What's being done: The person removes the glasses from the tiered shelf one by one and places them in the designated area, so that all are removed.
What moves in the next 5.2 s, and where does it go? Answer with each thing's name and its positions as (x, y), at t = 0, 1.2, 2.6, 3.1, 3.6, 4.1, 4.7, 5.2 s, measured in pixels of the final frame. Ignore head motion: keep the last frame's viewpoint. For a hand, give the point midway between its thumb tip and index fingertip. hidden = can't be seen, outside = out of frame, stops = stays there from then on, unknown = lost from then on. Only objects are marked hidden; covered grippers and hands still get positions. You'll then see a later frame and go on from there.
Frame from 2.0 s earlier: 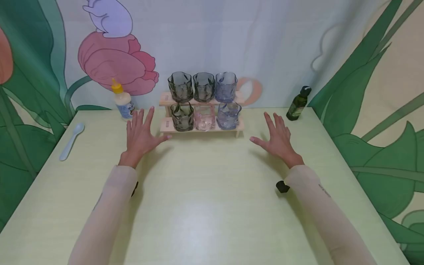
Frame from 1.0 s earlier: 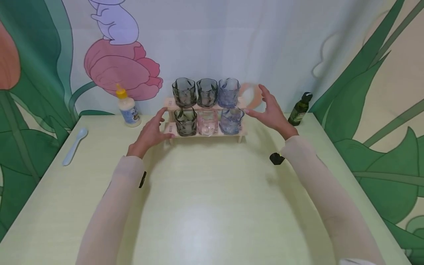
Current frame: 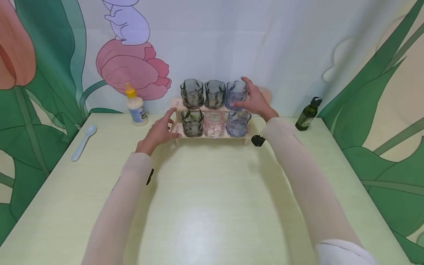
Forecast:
blue faceted glass: (236, 95) (235, 95) (245, 91) (257, 95) (263, 104) (269, 115) (269, 129) (266, 137)
right hand: (235, 94) (230, 94) (241, 88) (251, 93) (257, 101) (262, 111) (263, 124) (260, 131)

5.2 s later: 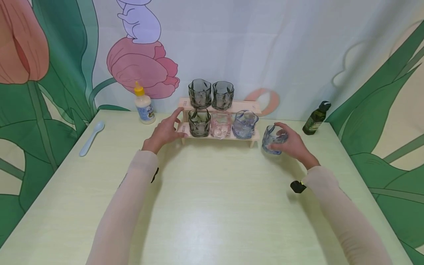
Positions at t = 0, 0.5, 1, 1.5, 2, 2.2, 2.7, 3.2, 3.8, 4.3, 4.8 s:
blue faceted glass: (274, 140) (272, 144) (272, 146) stops
right hand: (267, 134) (265, 138) (265, 141) (266, 142) (269, 130) (268, 119) (251, 103) (238, 95) (225, 94) (218, 92) (217, 94)

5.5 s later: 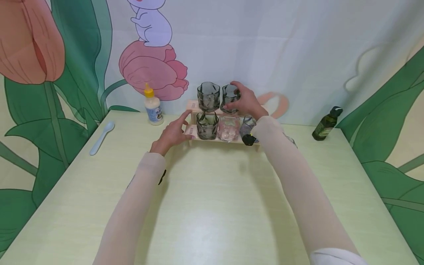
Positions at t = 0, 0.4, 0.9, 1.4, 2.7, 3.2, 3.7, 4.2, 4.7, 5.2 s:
smoky grey faceted glass: (231, 99) (236, 97) (248, 93) (264, 98) (303, 123) (313, 133) (312, 140) (309, 148) (306, 152) (306, 152)
right hand: (227, 97) (232, 94) (243, 91) (258, 96) (293, 119) (303, 128) (302, 134) (298, 143) (295, 146) (296, 146)

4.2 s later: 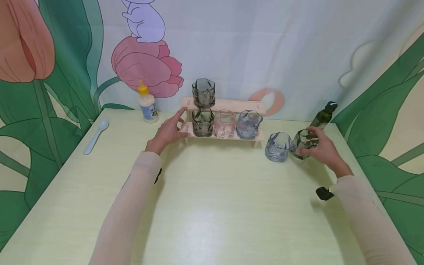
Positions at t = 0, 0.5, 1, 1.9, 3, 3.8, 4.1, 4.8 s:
right hand: (294, 139) (291, 143) (291, 142) (282, 116) (239, 99) (217, 95) (211, 96) (201, 95)

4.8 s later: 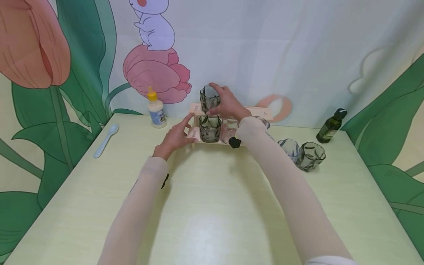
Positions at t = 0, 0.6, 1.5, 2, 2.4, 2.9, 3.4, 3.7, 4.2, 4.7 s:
smoky grey faceted glass: (210, 99) (210, 99) (208, 98) (209, 99) (209, 99) (219, 94) (232, 94) (243, 95) (260, 101) (279, 109)
right hand: (209, 101) (207, 101) (204, 99) (204, 99) (204, 98) (213, 92) (226, 92) (236, 94) (251, 98) (269, 106)

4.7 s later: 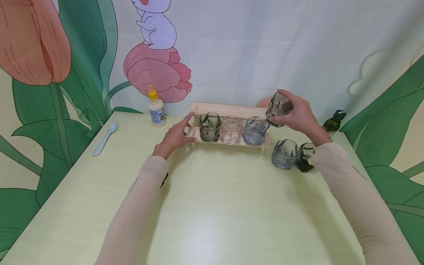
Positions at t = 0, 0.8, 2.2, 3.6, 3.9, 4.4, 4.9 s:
smoky grey faceted glass: (279, 110) (316, 125) (335, 149) (330, 157) stops
right hand: (269, 106) (303, 119) (322, 142) (316, 150) (316, 150) (317, 150) (322, 144)

